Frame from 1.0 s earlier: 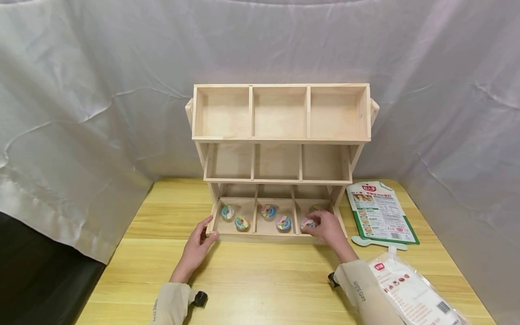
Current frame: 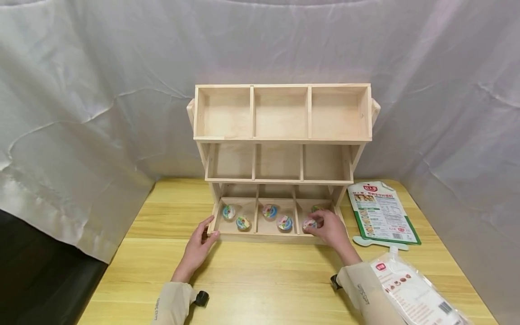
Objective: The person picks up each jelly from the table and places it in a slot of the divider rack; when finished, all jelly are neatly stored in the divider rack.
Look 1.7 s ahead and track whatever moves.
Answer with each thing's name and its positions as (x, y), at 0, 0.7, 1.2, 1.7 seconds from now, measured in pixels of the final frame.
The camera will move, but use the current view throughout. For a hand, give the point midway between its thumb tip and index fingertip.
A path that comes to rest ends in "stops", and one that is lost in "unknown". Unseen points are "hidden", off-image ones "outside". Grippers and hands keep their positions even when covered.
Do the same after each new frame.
right hand: (309, 223) (321, 218) (330, 221) (330, 222)

